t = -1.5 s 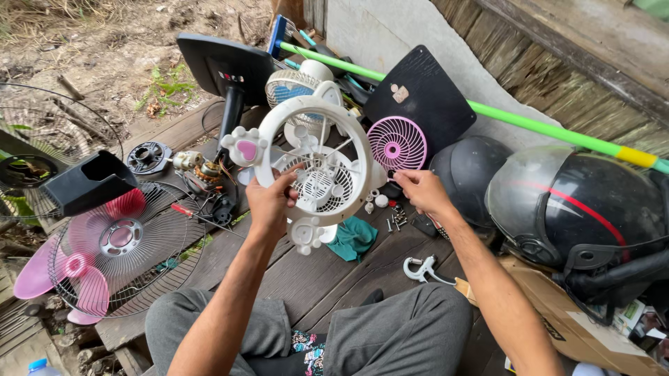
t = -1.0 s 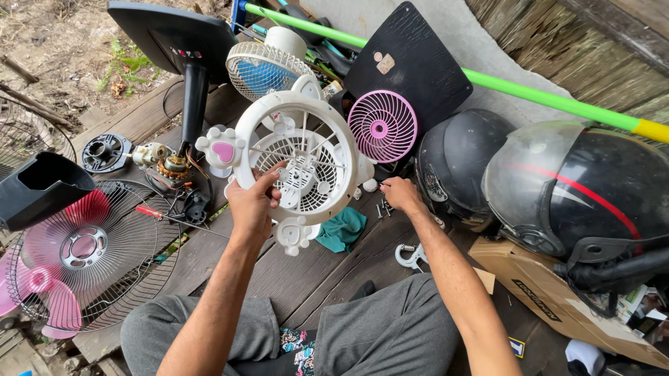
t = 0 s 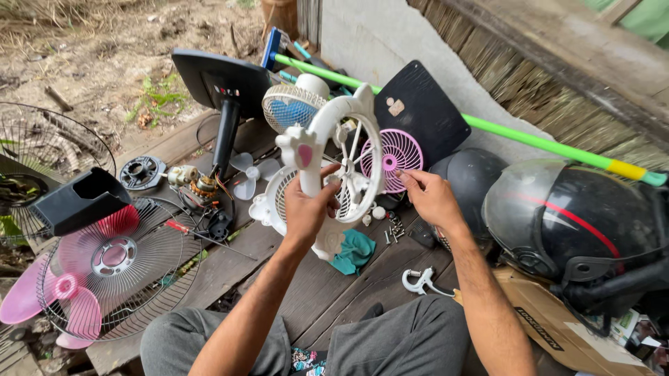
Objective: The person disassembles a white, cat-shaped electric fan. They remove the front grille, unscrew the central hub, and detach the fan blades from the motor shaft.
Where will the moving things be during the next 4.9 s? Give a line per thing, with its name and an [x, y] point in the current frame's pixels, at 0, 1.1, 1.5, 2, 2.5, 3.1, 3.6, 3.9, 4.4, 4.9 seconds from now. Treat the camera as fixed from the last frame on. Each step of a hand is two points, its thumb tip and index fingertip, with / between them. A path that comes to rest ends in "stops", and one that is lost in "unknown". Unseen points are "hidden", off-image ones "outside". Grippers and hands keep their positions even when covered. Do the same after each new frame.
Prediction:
white cat-shaped fan front grille: [340, 167] [299, 127] [274, 131] [207, 191] [128, 233] [188, 213] [193, 207] [212, 205] [220, 205] [240, 230]
screwdriver with patterned handle: [420, 194] [426, 239] [399, 236] [328, 246] [250, 269] [197, 267] [221, 251] [234, 243] [255, 238] [279, 232]
left hand: [339, 182]/[337, 168] [366, 204]/[352, 177] [351, 206]/[329, 180] [289, 220]/[279, 203] [205, 240]/[208, 225] [147, 241]/[197, 245] [149, 236]/[205, 251] [180, 230]/[224, 244] [195, 222]/[229, 225] [176, 210]/[234, 244]
right hand: [404, 177]/[401, 174] [412, 187]/[401, 196] [393, 186]/[378, 184] [302, 205]/[298, 209] [232, 225]/[216, 227] [172, 263]/[164, 249] [193, 259]/[185, 247] [206, 255]/[198, 245] [201, 252]/[194, 226] [228, 210]/[231, 185]

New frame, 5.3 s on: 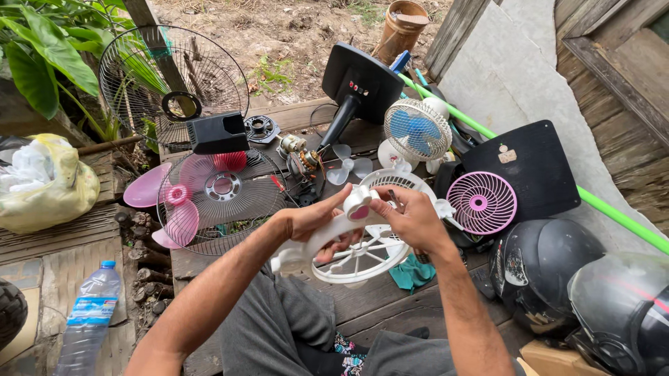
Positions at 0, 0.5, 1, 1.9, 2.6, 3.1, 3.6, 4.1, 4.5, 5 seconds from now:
white cat-shaped fan front grille: [353, 242] [342, 265] [316, 273] [318, 273] [315, 273] [314, 272] [315, 272] [313, 275] [323, 280] [336, 289]
screwdriver with patterned handle: [414, 240] [396, 257] [382, 267] hidden [379, 233] hidden hidden hidden [416, 235] [432, 242]
left hand: [346, 184]/[353, 239] [374, 232]/[366, 197] [340, 228]/[329, 204] [332, 220]/[329, 216] [329, 230]/[324, 213] [331, 230]/[323, 215] [332, 230]/[325, 211] [334, 234]/[326, 219] [346, 242]/[342, 220] [363, 253]/[363, 229]
right hand: [371, 204]/[369, 193] [376, 211]/[372, 212] [364, 217]/[371, 215] [337, 222]/[340, 221] [341, 225]/[343, 222] [339, 225]/[342, 224] [341, 227]/[344, 227] [341, 229]/[345, 229] [357, 236]/[362, 231] [376, 245]/[382, 242]

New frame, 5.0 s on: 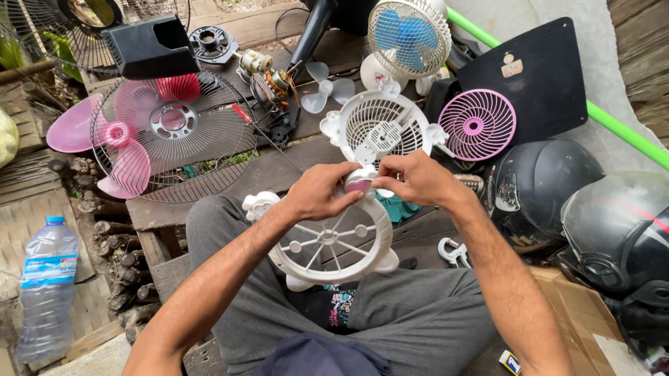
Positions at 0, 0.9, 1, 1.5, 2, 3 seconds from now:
white cat-shaped fan front grille: [328, 235] [332, 232] [330, 232] [323, 228] [328, 234] [351, 244]
screwdriver with patterned handle: [441, 181] [425, 203] [423, 206] [415, 217] [448, 190] hidden
left hand: [358, 194]/[359, 165] [365, 189]/[361, 161] [366, 186]/[358, 160] [363, 178]/[348, 166] [366, 189]/[355, 170] [393, 208]/[390, 177]
right hand: [374, 185]/[382, 180] [375, 185]/[378, 181] [374, 183]/[378, 182] [372, 180]/[372, 178] [378, 181]/[385, 177] [416, 185]/[416, 186]

